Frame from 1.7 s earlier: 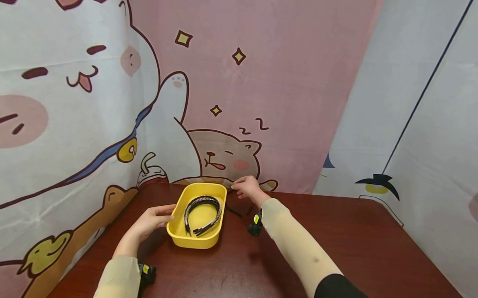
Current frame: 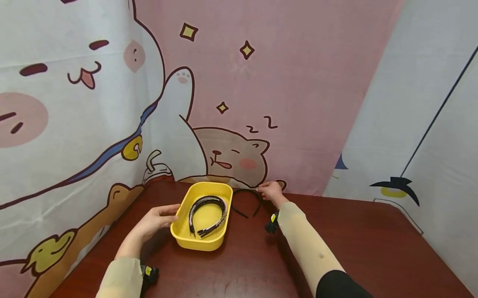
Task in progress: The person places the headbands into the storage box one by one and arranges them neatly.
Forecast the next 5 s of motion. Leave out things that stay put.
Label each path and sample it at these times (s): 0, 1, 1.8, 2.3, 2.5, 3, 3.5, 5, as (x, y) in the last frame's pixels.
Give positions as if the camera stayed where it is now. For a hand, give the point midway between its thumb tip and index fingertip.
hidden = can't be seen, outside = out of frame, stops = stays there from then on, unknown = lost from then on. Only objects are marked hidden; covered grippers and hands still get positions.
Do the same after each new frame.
thin black plain headband: (247, 190) (248, 191) (249, 192) (249, 192) (248, 192) (248, 192) (250, 190) (261, 179)
right hand: (263, 189) (261, 194) (261, 195) (262, 197) (262, 198) (262, 198) (265, 197) (279, 189)

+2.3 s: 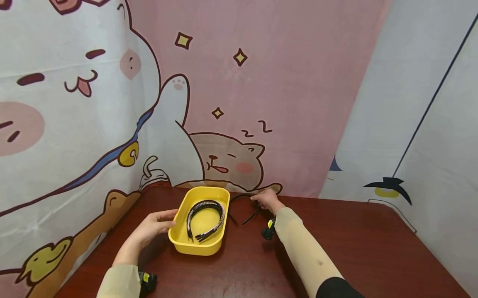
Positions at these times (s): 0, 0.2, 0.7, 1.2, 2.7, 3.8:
thin black plain headband: (245, 195) (244, 195) (245, 195) (246, 193) (256, 182) (255, 181)
right hand: (258, 200) (258, 201) (259, 201) (261, 200) (275, 191) (273, 191)

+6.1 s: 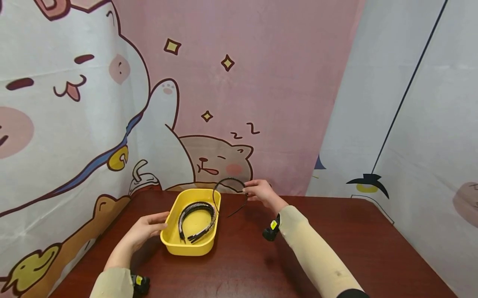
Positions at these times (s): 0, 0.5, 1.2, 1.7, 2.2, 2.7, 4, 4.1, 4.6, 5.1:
thin black plain headband: (230, 178) (227, 179) (224, 179) (221, 179) (217, 181) (213, 182) (207, 185) (206, 184) (204, 184) (200, 184)
right hand: (249, 188) (246, 189) (242, 189) (239, 189) (235, 190) (231, 191) (226, 194) (225, 194) (223, 194) (219, 195)

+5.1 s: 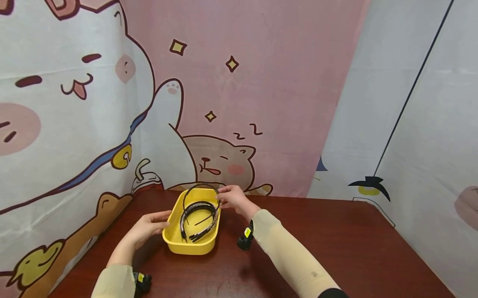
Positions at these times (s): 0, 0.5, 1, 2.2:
thin black plain headband: (202, 184) (201, 185) (201, 189) (201, 195)
right hand: (221, 195) (219, 197) (218, 201) (216, 205)

